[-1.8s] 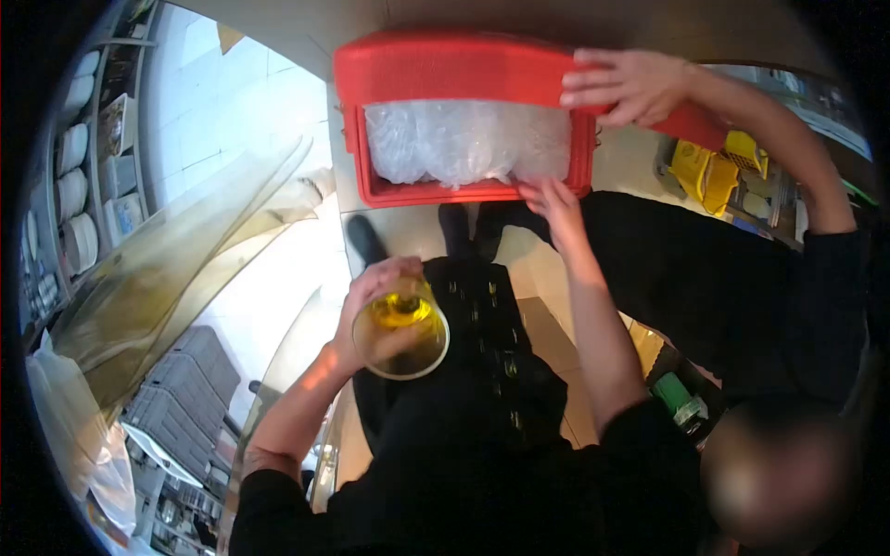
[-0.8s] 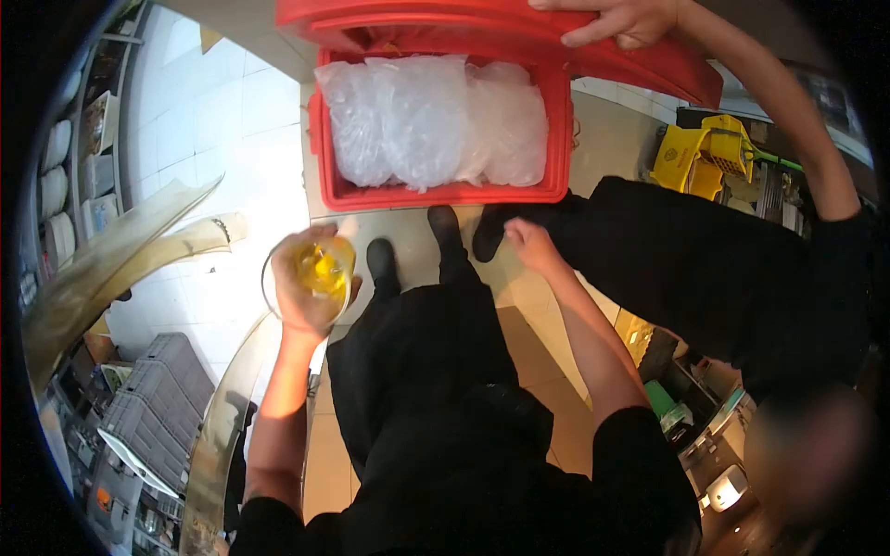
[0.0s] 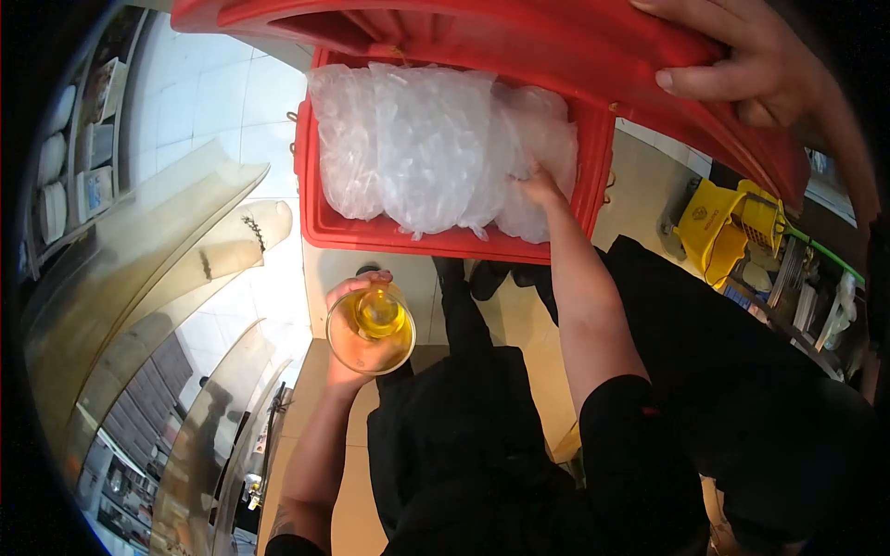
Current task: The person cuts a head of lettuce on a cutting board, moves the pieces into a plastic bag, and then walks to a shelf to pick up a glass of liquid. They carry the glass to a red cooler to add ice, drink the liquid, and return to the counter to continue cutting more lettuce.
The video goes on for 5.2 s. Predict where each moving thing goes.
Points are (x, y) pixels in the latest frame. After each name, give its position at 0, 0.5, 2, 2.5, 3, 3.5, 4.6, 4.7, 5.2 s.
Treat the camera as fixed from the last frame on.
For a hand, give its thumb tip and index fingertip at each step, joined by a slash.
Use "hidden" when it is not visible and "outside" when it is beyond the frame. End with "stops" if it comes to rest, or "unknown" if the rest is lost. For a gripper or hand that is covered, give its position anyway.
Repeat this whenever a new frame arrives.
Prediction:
glass of yellow drink: (371, 325) (404, 288) (411, 288) (407, 265) (421, 254) (432, 239) (198, 473) (154, 481) hidden
left hand: (410, 331)/(366, 283) (418, 306)/(392, 255) (424, 294)/(394, 254) (416, 278)/(388, 234) (431, 274)/(404, 228) (440, 264)/(417, 213) (232, 490)/(170, 446) (192, 501)/(142, 464) unknown
right hand: (505, 178)/(523, 155) (528, 190)/(526, 180) (529, 172)/(549, 163) (539, 188)/(541, 174) (537, 201)/(533, 195) (554, 190)/(555, 186) unknown

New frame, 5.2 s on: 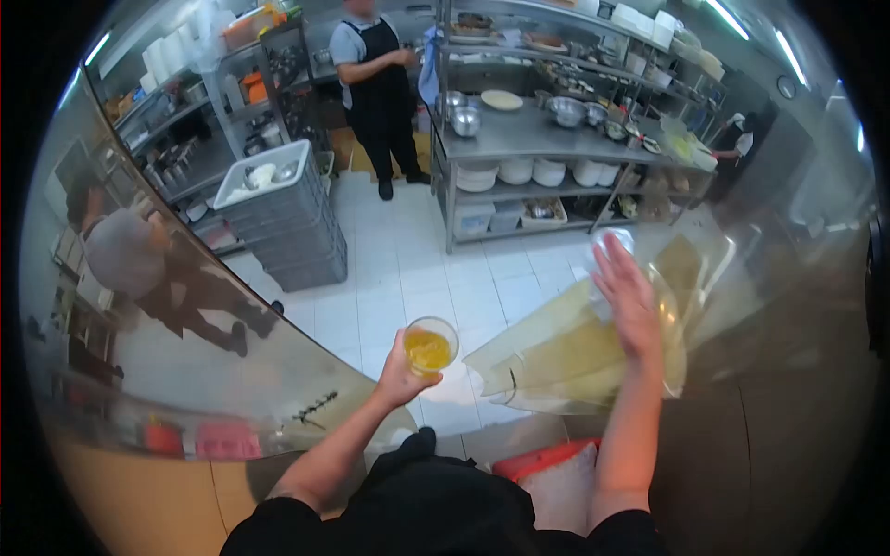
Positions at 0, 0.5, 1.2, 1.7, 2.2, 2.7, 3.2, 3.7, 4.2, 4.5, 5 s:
glass of yellow drink: (430, 346) (356, 257) (405, 191) (466, 136) (517, 130) (561, 130) (593, 130) stops
tied plastic strip curtain: (612, 327) (685, 303) hidden hidden hidden hidden hidden hidden (673, 178) stops
left hand: (442, 376)/(422, 334) (376, 283)/(354, 249) (424, 205)/(401, 188) (476, 147)/(468, 133) (528, 138)/(516, 128) (569, 138)/(558, 130) (596, 136)/(591, 128) (577, 131)/(574, 127) (637, 107)/(635, 106) (671, 103)/(668, 102) (705, 98)/(703, 94)
right hand: (617, 270)/(609, 239) (730, 212)/(699, 176) (601, 80)/(592, 79) (556, 315)/(561, 319) (583, 286)/(579, 292) (663, 264)/(662, 271) (641, 240)/(639, 246) (660, 225)/(658, 229) (661, 190)/(662, 194) (649, 177)/(649, 182) (652, 203)/(652, 209)

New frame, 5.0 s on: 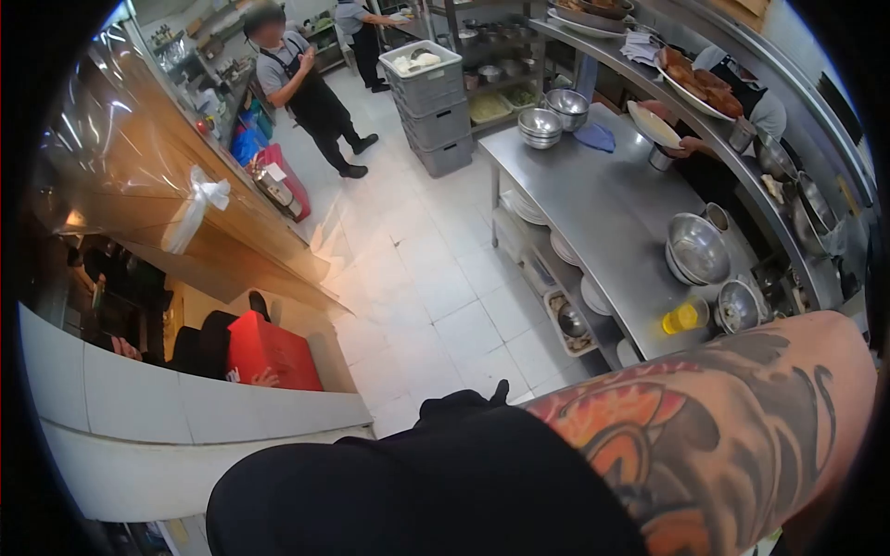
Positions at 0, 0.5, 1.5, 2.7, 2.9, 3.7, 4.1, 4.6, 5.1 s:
glass of yellow drink: (684, 318) (685, 316) (686, 312) (690, 331) (691, 328) (694, 326) (691, 323) (715, 315) (786, 374)
right hand: (584, 474)/(578, 476) (550, 500)/(542, 503) (674, 319)/(699, 315) (680, 337)/(700, 328) (682, 335)/(701, 328) (684, 332)/(703, 327) (682, 330)/(699, 325) (706, 325)/(728, 312) (791, 350)/(817, 319)

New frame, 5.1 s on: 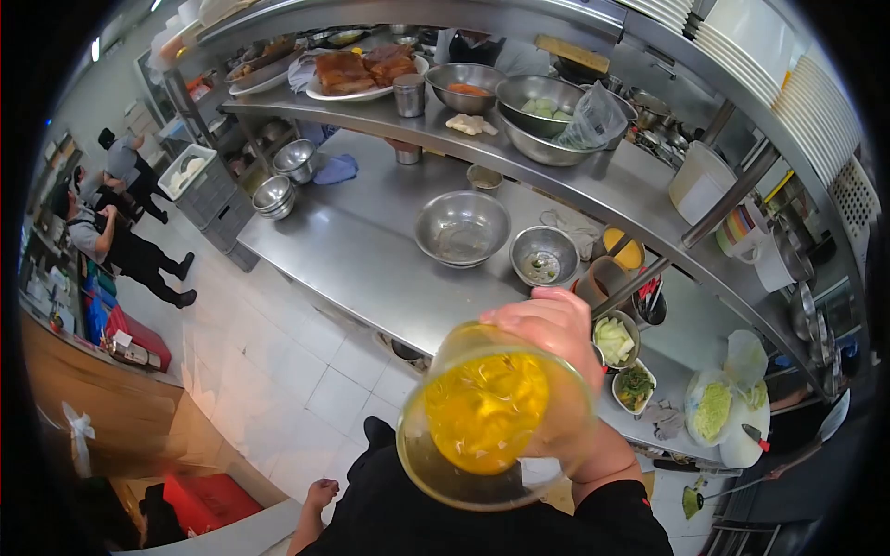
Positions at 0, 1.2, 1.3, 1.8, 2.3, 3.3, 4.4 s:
glass of yellow drink: (494, 414) (451, 420) (452, 426) (484, 472) (514, 482) (507, 482) (557, 455)
right hand: (471, 388)/(497, 324) (428, 417)/(500, 364) (425, 430)/(510, 381) (444, 458)/(560, 434) (454, 477)/(605, 453) (426, 482)/(605, 500) (467, 477)/(648, 504)

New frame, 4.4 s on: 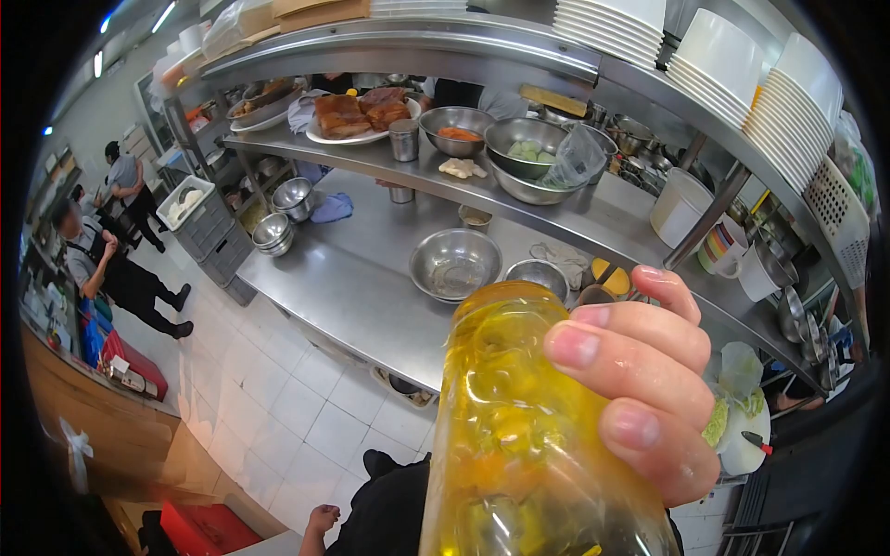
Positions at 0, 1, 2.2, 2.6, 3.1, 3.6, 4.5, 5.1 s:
glass of yellow drink: (535, 431) (643, 195) (631, 191) (631, 191) (631, 191) (631, 191) hidden hidden
left hand: (339, 508)/(339, 512) (332, 503)/(332, 508) (294, 467)/(294, 467) (366, 466)/(361, 467) (467, 507)/(461, 501) (523, 512)/(513, 499) (761, 466)/(761, 462) (757, 409)/(761, 391)
right hand: (474, 456)/(591, 446) (621, 200)/(651, 190) outside outside outside outside (744, 528)/(743, 530) (773, 449)/(774, 441)

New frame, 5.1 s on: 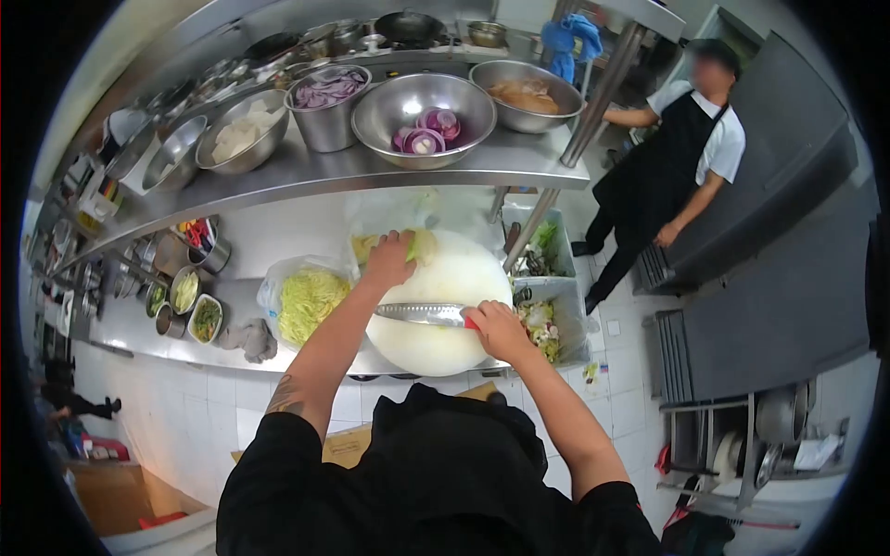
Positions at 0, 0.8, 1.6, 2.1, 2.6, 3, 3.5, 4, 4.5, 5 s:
red-handled knife: (434, 316) (528, 336) (513, 344) (526, 324) (475, 303) (487, 321) (536, 333) (505, 333) (500, 318) (501, 348)
lettuce chunk: (406, 249) (422, 308) (409, 320) (409, 320) (409, 320) (409, 320) (409, 320) (409, 320) (442, 315) (444, 317)
outer lettuce leaf with stem: hidden hidden (385, 278) (464, 303) (465, 304) (475, 313) (470, 339) hidden hidden hidden
small lettuce leaf: hidden (375, 303) (375, 303) (375, 303) (375, 303) (375, 303) (375, 303) (380, 319) (394, 329) (398, 332)
left hand: (412, 264)/(408, 233) (442, 318)/(445, 273) (391, 287)/(388, 279) (457, 289)/(453, 270) (464, 351)/(466, 334) (449, 312)/(441, 289) (460, 332)/(454, 311) (382, 308)/(402, 278) (452, 332)/(438, 301) (458, 323)/(450, 309)
right hand: (484, 328)/(471, 313) (567, 365)/(561, 355) (544, 379)/(542, 363) (543, 361)/(546, 351) (508, 333)/(514, 327) (513, 355)/(520, 351) (546, 373)/(552, 368) (526, 367)/(533, 361) (526, 357)/(529, 349) (527, 386)/(524, 360)

